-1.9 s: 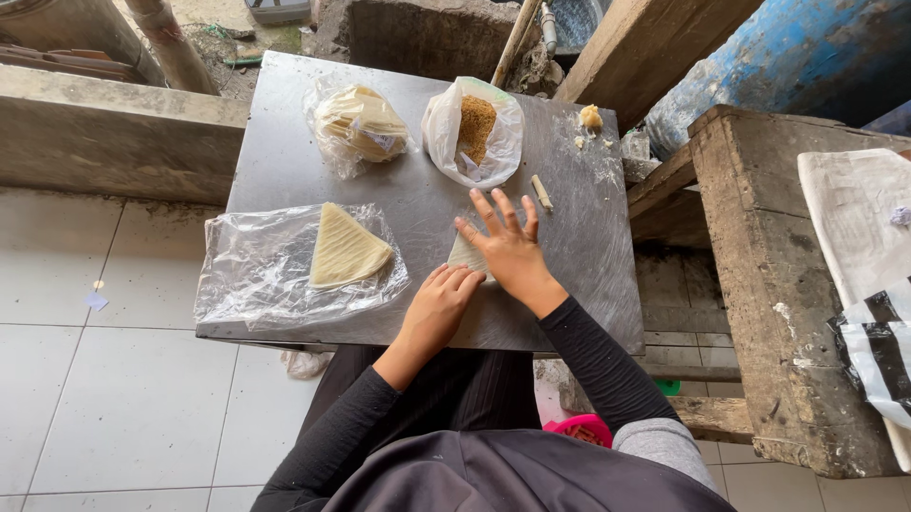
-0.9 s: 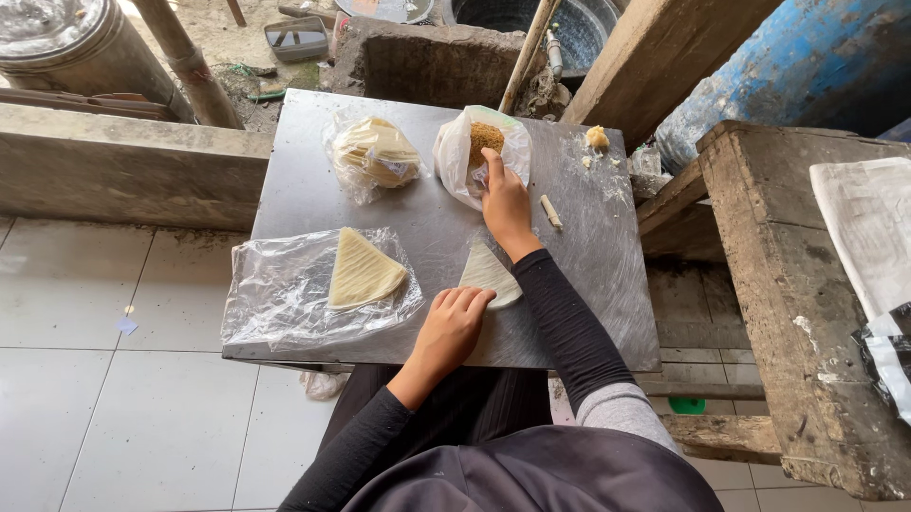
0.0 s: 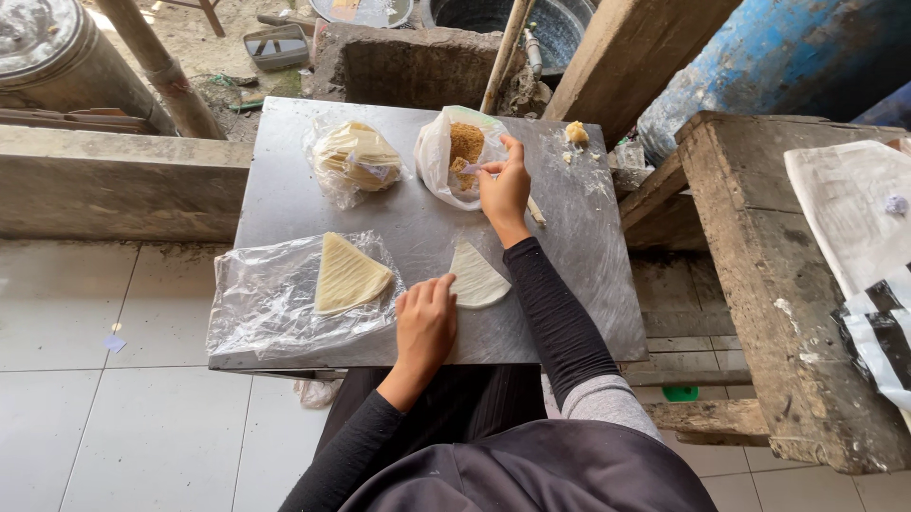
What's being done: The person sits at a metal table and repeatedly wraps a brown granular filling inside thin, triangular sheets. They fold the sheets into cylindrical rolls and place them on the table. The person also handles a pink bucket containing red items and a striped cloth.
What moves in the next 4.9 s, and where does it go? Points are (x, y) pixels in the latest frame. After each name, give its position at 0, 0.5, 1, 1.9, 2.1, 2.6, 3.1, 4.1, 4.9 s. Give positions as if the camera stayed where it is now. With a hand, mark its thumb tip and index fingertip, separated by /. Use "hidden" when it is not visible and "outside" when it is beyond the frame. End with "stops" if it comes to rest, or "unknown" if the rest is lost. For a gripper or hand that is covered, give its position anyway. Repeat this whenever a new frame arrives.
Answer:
triangular pastry sheet: (477, 277) (477, 277) (477, 277) (476, 273) (475, 272) (475, 270) (474, 262) (470, 260) (468, 253)
small paper scoop: (471, 169) (493, 242) (485, 219) (471, 181) stops
left hand: (452, 296)/(449, 276) (459, 295)/(441, 270) (452, 295)/(437, 267) (465, 287)/(456, 259) (470, 288)/(467, 261) (473, 306)/(478, 265) (472, 280)/(473, 256) (471, 270)/(462, 252) (465, 259)/(453, 245)
right hand: (479, 171)/(502, 138) (510, 242)/(531, 205) (499, 266)/(478, 237) (502, 249)/(508, 216) (495, 281)/(503, 248) (489, 299)/(490, 253) (479, 277)/(483, 233) (480, 270)/(483, 226) (475, 257)/(480, 220)

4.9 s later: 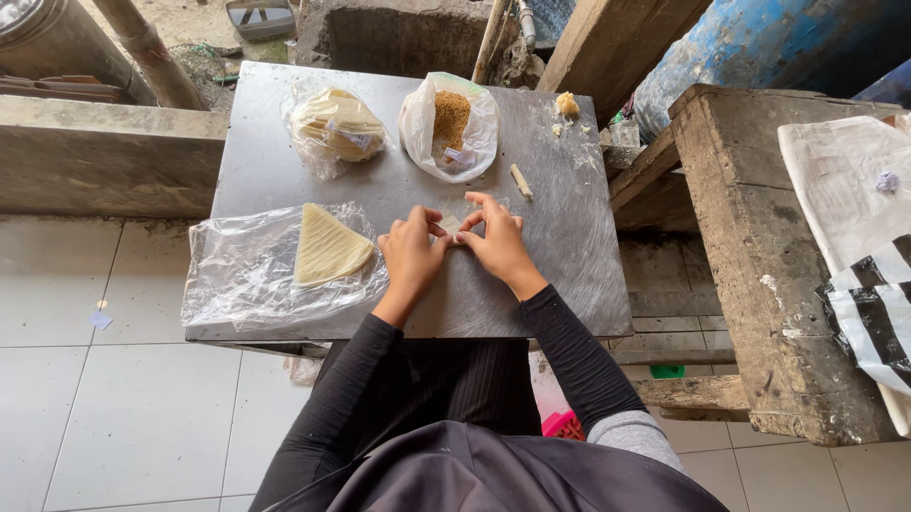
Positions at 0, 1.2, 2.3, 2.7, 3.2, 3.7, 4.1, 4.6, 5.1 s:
triangular pastry sheet: (451, 229) (447, 223) (473, 213) (464, 212) (472, 213) (490, 211) (551, 181) (546, 186) (538, 192)
small pastry roll: (521, 181) (521, 181) (521, 181) (521, 181) (521, 181) (521, 181) (521, 181) (514, 187) (454, 241)
left hand: (449, 236)/(437, 221) (441, 215)/(410, 179) (459, 217)/(447, 187) (458, 213)/(433, 182) (458, 216)/(434, 189) (468, 220)/(447, 181) (364, 269)/(332, 227) (378, 261)/(353, 227) (457, 244)/(432, 206)
right hand: (459, 234)/(465, 196) (448, 211)/(462, 173) (475, 223)/(479, 180) (493, 246)/(460, 201) (511, 232)/(478, 213) (504, 211)/(507, 181) (562, 172)/(564, 148) (518, 192)/(524, 152) (490, 262)/(467, 209)

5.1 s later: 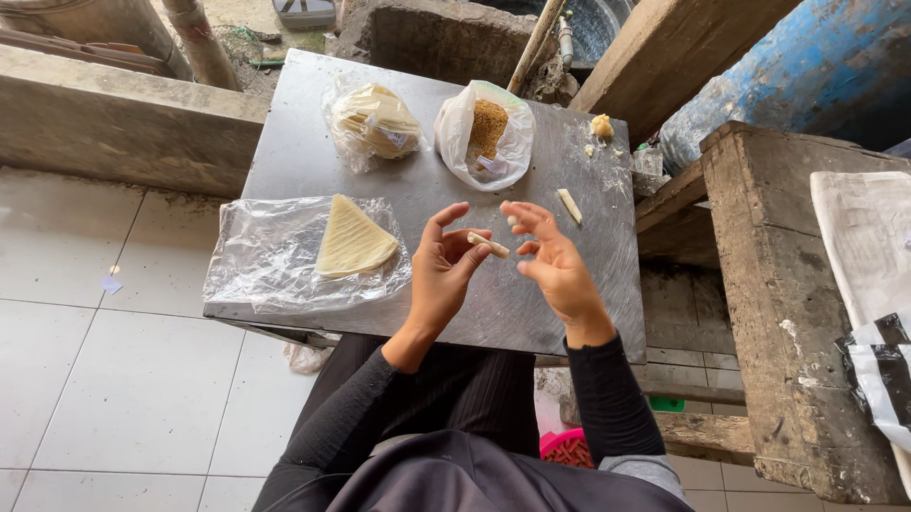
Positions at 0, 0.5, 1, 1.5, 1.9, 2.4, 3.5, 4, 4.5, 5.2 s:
triangular pastry sheet: hidden hidden hidden (352, 235) (419, 221) (472, 252) (478, 262) stops
small pastry roll: (488, 245) (492, 241) (500, 247) (554, 210) stops
left hand: (488, 248)/(466, 208) (485, 242)/(455, 207) (494, 248)/(464, 209) (385, 264)/(372, 231) (442, 228)/(449, 212) (491, 287)/(506, 271) (473, 283)/(477, 267) (471, 284)/(476, 269) (464, 276)/(454, 248) (463, 275)/(449, 241)
right hand: (518, 270)/(502, 214) (534, 281)/(498, 248) (522, 265)/(530, 235) (555, 217)/(569, 196) (562, 223)/(573, 204) (515, 247)/(481, 223) (500, 239)/(480, 224) (505, 230)/(485, 220) (516, 181)/(513, 153) (501, 135)/(489, 114)

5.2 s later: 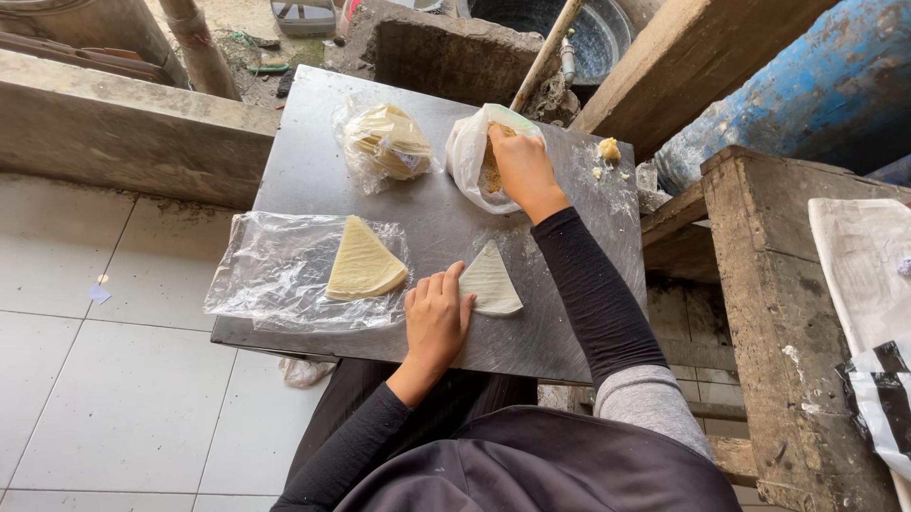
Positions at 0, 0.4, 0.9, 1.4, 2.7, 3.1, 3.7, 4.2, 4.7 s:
small paper scoop: (498, 183) (495, 180) (503, 189) (512, 198) (512, 283) (513, 168) (505, 184) stops
left hand: (472, 295)/(459, 261) (473, 298)/(459, 263) (472, 297)/(458, 263) (459, 292)/(458, 260) (468, 286)/(463, 253) (477, 291)/(475, 257) (482, 291)/(480, 256) (475, 302)/(491, 264) (485, 287)/(492, 254)
right hand: (509, 154)/(498, 134) (512, 171)/(508, 131) (483, 171)/(499, 139) (523, 205)/(550, 175) (524, 263)/(515, 237) (512, 182)/(526, 156) (493, 298)/(508, 268) (485, 316)/(504, 266) (495, 283)/(508, 247)

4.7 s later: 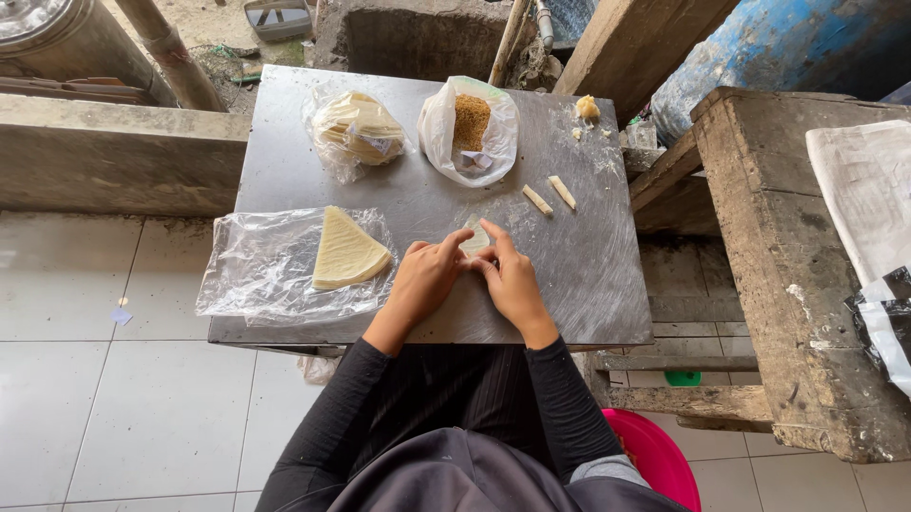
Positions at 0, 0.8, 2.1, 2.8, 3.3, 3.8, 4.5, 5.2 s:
triangular pastry sheet: (475, 242) (477, 239) (471, 231) (472, 227) (470, 220) (461, 211) (500, 206) (539, 202)
triangular pastry sheet: hidden hidden hidden hidden hidden hidden (344, 244) (458, 256)
left hand: (466, 264)/(468, 230) (467, 254)/(466, 230) (464, 240)/(463, 222) (465, 231)/(455, 211) (463, 210)/(451, 187) (417, 210)/(405, 188) (359, 267)/(352, 240) (476, 293)/(493, 267)
right hand: (477, 259)/(484, 221) (473, 255)/(483, 217) (474, 244)/(482, 215) (475, 231)/(484, 206) (477, 208)/(490, 183) (464, 214)/(467, 182) (543, 182)/(552, 155) (512, 252)/(473, 218)

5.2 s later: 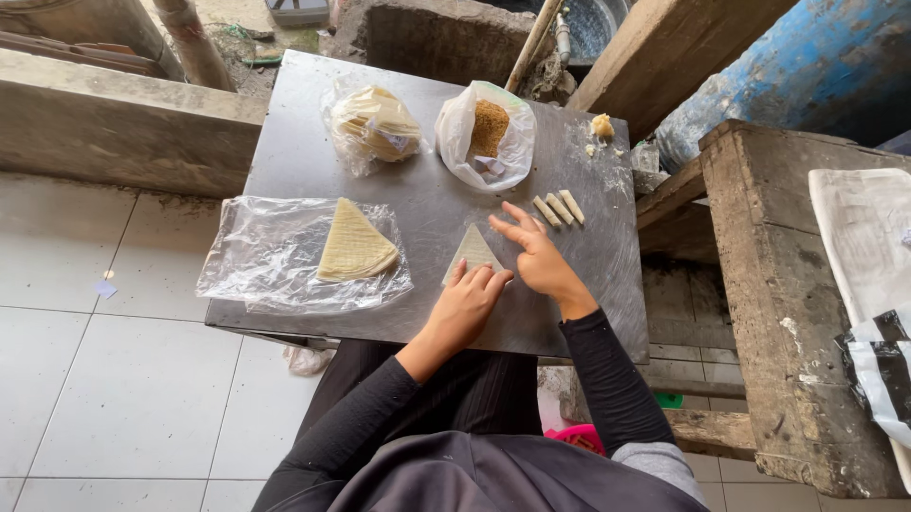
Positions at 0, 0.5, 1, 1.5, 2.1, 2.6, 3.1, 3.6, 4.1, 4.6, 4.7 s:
small paper scoop: (490, 165) (490, 165) (490, 165) (490, 165) (490, 165) (490, 165) (484, 161) (484, 158) (483, 147) stops
left hand: (488, 294)/(507, 270) (475, 301)/(492, 283) (476, 302)/(492, 283) (473, 303)/(490, 286) (473, 302)/(489, 286) (468, 296)/(484, 276) (467, 288)/(456, 259) (467, 287)/(457, 258) (463, 284)/(453, 255) (454, 278)/(454, 251) (453, 278)/(453, 250)
right hand: (526, 256)/(491, 219) (500, 251)/(469, 224) (493, 249)/(473, 231) (494, 235)/(475, 227) (504, 234)/(481, 225) (519, 188)/(508, 163) (499, 162)/(493, 136) (498, 152)/(495, 123) (503, 147)/(491, 117) (489, 151)/(491, 121) (497, 151)/(502, 121)

